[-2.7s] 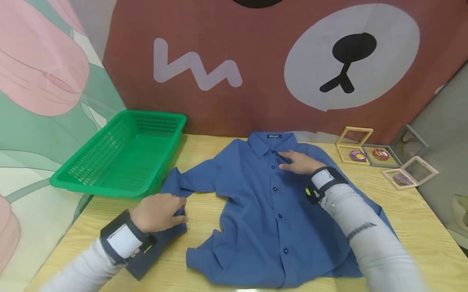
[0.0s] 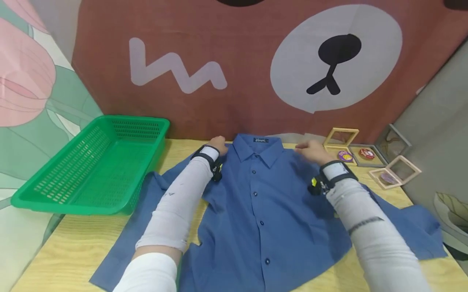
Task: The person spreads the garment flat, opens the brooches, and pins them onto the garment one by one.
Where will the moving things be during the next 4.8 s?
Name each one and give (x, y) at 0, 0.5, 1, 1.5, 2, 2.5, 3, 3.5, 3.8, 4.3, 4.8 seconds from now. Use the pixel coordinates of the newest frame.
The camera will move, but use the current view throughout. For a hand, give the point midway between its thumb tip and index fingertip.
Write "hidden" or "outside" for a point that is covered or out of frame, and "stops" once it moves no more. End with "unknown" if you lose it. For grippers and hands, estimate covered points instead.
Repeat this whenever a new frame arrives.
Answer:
blue button-up shirt: (262, 217) (261, 220) (256, 205) (256, 201) (258, 203) (256, 203) (266, 198) (267, 213) (268, 218) stops
left hand: (228, 148) (229, 154) (228, 128) (225, 136) (228, 159) (202, 226) (202, 184) (208, 201) (206, 216) (204, 209) (211, 202)
right hand: (299, 149) (280, 152) (282, 129) (285, 140) (321, 155) (340, 216) (356, 171) (343, 201) (350, 211) (350, 204) unknown

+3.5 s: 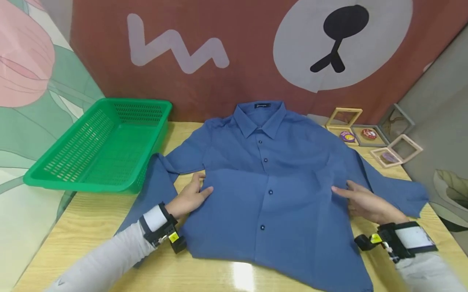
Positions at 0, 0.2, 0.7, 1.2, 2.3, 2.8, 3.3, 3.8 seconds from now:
blue button-up shirt: (269, 193) (270, 197) (267, 194) (268, 196) (259, 197) stops
left hand: (211, 182) (210, 196) (208, 189) (215, 183) (222, 162) (241, 138) stops
right hand: (344, 182) (350, 191) (351, 183) unknown

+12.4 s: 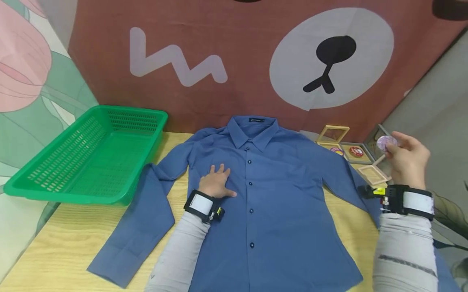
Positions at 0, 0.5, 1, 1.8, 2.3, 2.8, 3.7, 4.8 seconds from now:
round lilac brooch: (387, 144) (368, 141) (324, 155) (285, 156) (279, 158) (274, 161) (270, 158) (259, 158)
right hand: (389, 138) (375, 131) (330, 143) (288, 146) (283, 148) (277, 152) (277, 154) (264, 155)

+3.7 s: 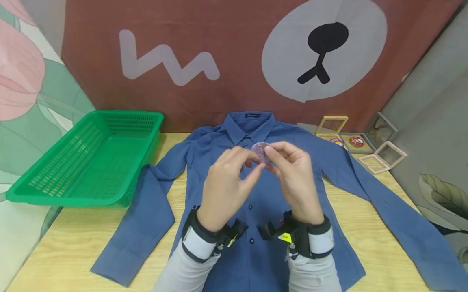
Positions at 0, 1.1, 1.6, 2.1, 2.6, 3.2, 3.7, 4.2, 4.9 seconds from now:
round lilac brooch: (261, 153) (251, 153) (252, 152) (250, 149) (242, 156) (245, 153) (245, 153) (239, 155) (243, 149)
left hand: (263, 164) (254, 164) (247, 158) (245, 155) (245, 150) (241, 151) (241, 153) (238, 150) (238, 151)
right hand: (268, 148) (256, 150) (257, 146) (249, 159) (241, 164) (249, 159) (252, 155) (241, 162) (251, 154)

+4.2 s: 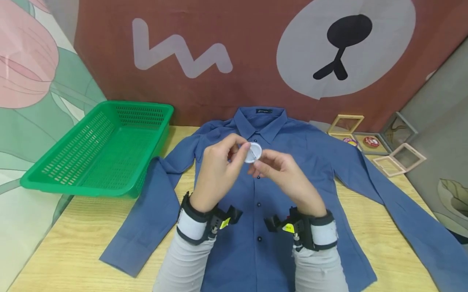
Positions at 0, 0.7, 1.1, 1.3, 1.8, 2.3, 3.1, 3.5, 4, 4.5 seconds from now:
round lilac brooch: (252, 152) (257, 147) (261, 150) (262, 151) (263, 150) (263, 148) (260, 149) (251, 145) (246, 141) (245, 137)
left hand: (252, 147) (251, 149) (254, 152) (255, 154) (255, 154) (262, 148) (263, 150) (256, 147) (249, 141) (249, 140)
right hand: (253, 160) (265, 153) (266, 150) (264, 151) (264, 151) (265, 148) (263, 147) (266, 144) (260, 130) (253, 140)

